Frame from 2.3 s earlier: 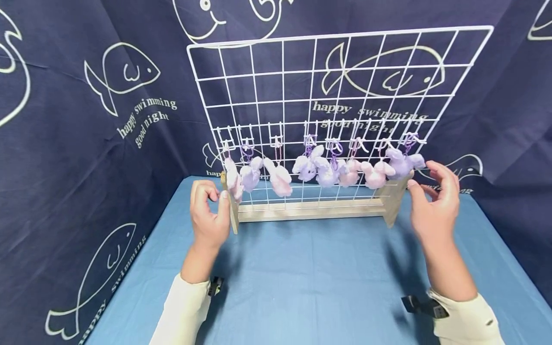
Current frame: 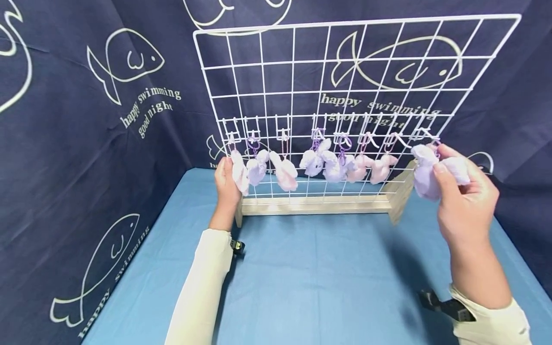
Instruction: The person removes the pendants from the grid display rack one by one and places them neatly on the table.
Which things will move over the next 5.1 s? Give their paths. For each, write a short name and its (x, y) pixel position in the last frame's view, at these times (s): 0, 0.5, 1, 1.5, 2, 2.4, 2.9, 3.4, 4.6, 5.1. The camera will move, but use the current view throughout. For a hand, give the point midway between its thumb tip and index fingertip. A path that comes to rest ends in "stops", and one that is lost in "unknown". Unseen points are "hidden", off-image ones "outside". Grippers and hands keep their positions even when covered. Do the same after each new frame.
purple plush bunny pendant: (434, 172) (407, 207) (387, 242) (380, 233) (380, 232) (382, 244) (387, 257) stops
right hand: (446, 156) (395, 208) (388, 252) (384, 241) (384, 233) (382, 241) (385, 251) (387, 252) (389, 187) (393, 180)

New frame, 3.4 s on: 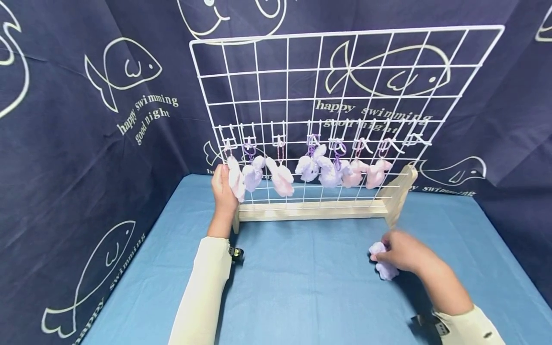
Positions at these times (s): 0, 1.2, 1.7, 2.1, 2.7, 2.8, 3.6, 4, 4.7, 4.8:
pink plush bunny pendant: (377, 173) (377, 173) (380, 177) (375, 180) (377, 179) (378, 179) (389, 181) (386, 187) (389, 197) (390, 197)
right hand: (384, 257) (384, 191) (387, 185) (389, 182) (388, 182) (390, 182) (399, 185) (397, 188) (391, 194) (392, 193)

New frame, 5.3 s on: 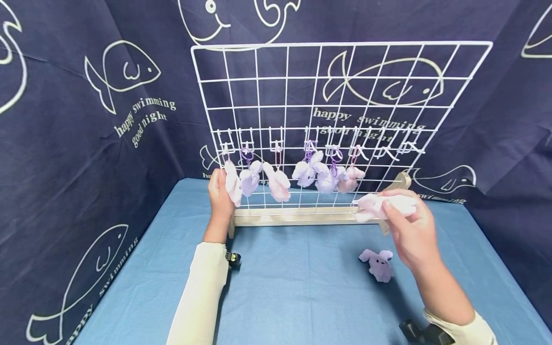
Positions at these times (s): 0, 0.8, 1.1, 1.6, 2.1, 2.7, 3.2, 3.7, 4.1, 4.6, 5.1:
pink plush bunny pendant: (384, 206) (373, 217) (367, 224) (359, 234) (356, 240) (354, 243) (355, 244) (355, 241) (352, 245) (350, 248) (351, 255)
right hand: (391, 200) (376, 209) (365, 219) (360, 224) (357, 232) (359, 234) (364, 237) (359, 234) (352, 242) (351, 245) (352, 261)

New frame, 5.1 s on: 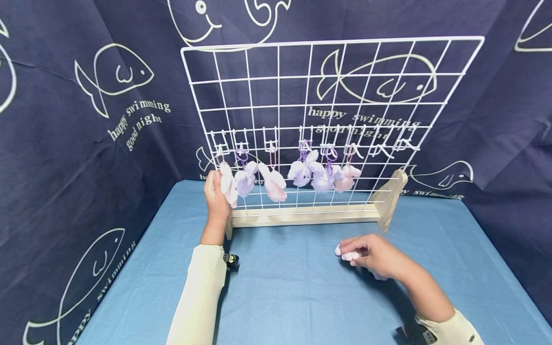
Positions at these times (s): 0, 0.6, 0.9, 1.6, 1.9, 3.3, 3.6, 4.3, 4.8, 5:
pink plush bunny pendant: (345, 178) (345, 178) (345, 178) (345, 178) (345, 178) (346, 183) (351, 183) (359, 184) stops
right hand: (350, 259) (359, 271) (361, 273) (356, 256) (353, 225) (354, 186) (360, 185) (370, 187) (373, 186) (375, 187)

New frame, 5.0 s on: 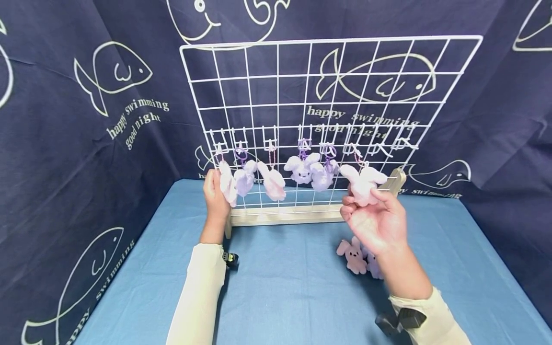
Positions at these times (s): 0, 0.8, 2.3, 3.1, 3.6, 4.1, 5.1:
pink plush bunny pendant: (362, 183) (364, 186) (352, 197) (346, 202) (337, 208) (331, 222) (327, 239)
right hand: (373, 186) (376, 190) (364, 195) (354, 199) (342, 208) (335, 220) (333, 240)

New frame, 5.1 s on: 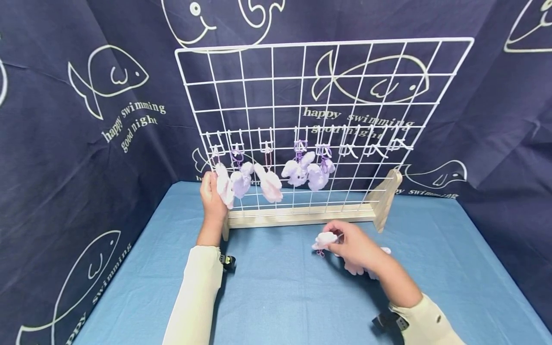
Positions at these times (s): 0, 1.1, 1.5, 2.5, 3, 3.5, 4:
pink plush bunny pendant: (324, 241) (331, 255) (330, 256) (334, 260) stops
right hand: (330, 241) (340, 260) (334, 262) (331, 194) (339, 190) (340, 188) (344, 188)

